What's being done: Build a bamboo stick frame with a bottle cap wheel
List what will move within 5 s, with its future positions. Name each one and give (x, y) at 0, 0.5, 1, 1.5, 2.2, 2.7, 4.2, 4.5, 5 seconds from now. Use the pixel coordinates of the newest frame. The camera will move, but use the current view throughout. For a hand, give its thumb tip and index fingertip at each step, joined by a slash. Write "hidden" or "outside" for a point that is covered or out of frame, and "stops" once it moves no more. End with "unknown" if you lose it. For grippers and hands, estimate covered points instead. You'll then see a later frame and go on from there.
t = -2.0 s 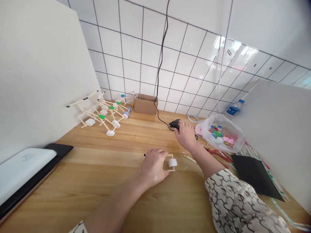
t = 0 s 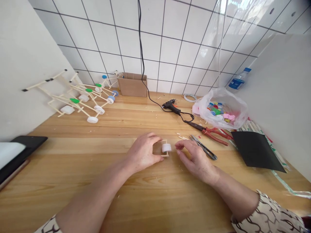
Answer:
bamboo stick frame with white bottle cap wheel: (163, 148) (164, 149) (164, 149) (164, 148) (165, 149) (166, 150) (168, 153) (168, 153) (171, 152)
short bamboo stick: (183, 138) (183, 138) (183, 138) (183, 141) (182, 142) (179, 145) hidden hidden (176, 142)
left hand: (163, 158)/(163, 143) (164, 158)/(164, 143) (164, 158)/(165, 144) (164, 157)/(165, 143) (164, 158)/(166, 144) (164, 158)/(166, 144) (167, 161)/(168, 150) (167, 161)/(168, 149) (169, 160)/(169, 147)
right hand: (179, 151)/(176, 149) (188, 143)/(184, 147) (191, 141)/(188, 142) (190, 142)/(188, 144) (187, 144)/(183, 142) (187, 146)/(185, 150) (175, 156)/(173, 152) (175, 156)/(173, 152) (178, 154)/(178, 145)

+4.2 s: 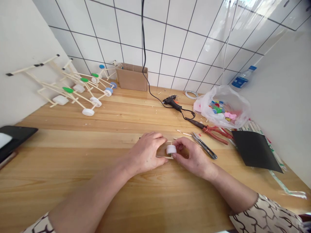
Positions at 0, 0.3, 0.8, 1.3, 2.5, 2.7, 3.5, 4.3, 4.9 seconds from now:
left hand: (166, 158)/(168, 146) (166, 158)/(167, 146) (169, 157)/(169, 144) (167, 159)/(169, 145) (168, 160)/(167, 162) stops
right hand: (175, 154)/(173, 149) (175, 154)/(173, 149) (179, 152)/(178, 142) (176, 154)/(175, 148) (175, 154)/(175, 150) stops

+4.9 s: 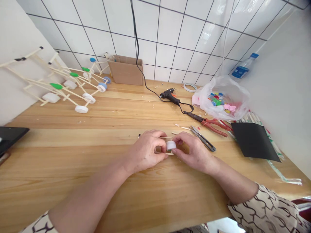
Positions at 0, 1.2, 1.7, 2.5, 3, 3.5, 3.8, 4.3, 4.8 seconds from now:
left hand: (166, 154)/(164, 157) (165, 154)/(169, 139) (165, 153)/(170, 137) (164, 151)/(170, 137) stops
right hand: (175, 148)/(173, 145) (181, 142)/(180, 144) (187, 143)/(181, 148) (188, 133)/(194, 148) (189, 134)/(197, 142) (195, 127)/(200, 141) (194, 128)/(199, 142) (193, 125)/(182, 133) (188, 134)/(183, 133)

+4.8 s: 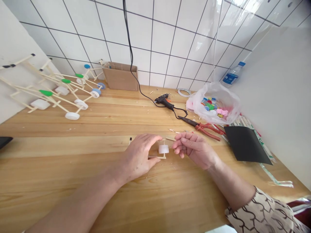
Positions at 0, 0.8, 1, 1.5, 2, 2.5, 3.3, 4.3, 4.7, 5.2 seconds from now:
right hand: (181, 140)/(176, 139) (181, 136)/(178, 143) (180, 137)/(175, 142) (178, 143)/(175, 144) (178, 143)/(178, 146) (180, 142)/(183, 149) (177, 145)/(176, 148) (176, 144)/(176, 149) (176, 143)/(176, 149) (175, 139)/(176, 140)

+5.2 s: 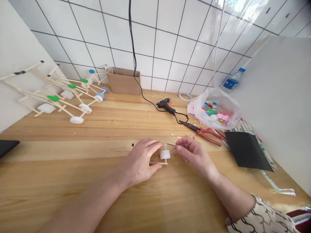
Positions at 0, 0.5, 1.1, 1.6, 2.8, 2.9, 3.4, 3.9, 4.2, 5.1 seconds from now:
left hand: (159, 162)/(164, 146) (162, 161)/(169, 147) (163, 159)/(169, 147) (161, 159)/(169, 146) (162, 160)/(168, 146) (162, 160)/(168, 146) (163, 159)/(168, 146) (162, 159)/(168, 147) (163, 158)/(169, 147) (161, 158)/(171, 147)
right hand: (176, 145)/(177, 146) (170, 155)/(174, 142) (170, 156)/(174, 141) (170, 157)/(175, 141) (171, 156)/(176, 141) (172, 154)/(176, 140) (179, 148)/(180, 148) (176, 151)/(176, 144) (165, 158)/(171, 150) (167, 153)/(170, 157)

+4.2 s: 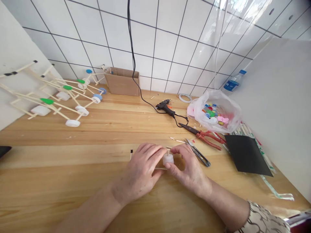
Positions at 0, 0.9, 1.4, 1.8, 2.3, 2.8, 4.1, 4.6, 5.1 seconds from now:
left hand: (163, 164)/(169, 152) (161, 164)/(171, 153) (162, 165)/(170, 153) (162, 165)/(169, 153) (162, 165)/(169, 153) (162, 166)/(169, 153) (159, 165)/(167, 153) (158, 166)/(165, 153) (157, 165)/(163, 153)
right hand: (165, 163)/(170, 155) (167, 159)/(169, 163) (167, 158)/(169, 163) (168, 159)/(169, 163) (167, 159)/(169, 164) (167, 159)/(169, 163) (168, 158)/(168, 163) (181, 149)/(180, 148) (189, 141)/(187, 140)

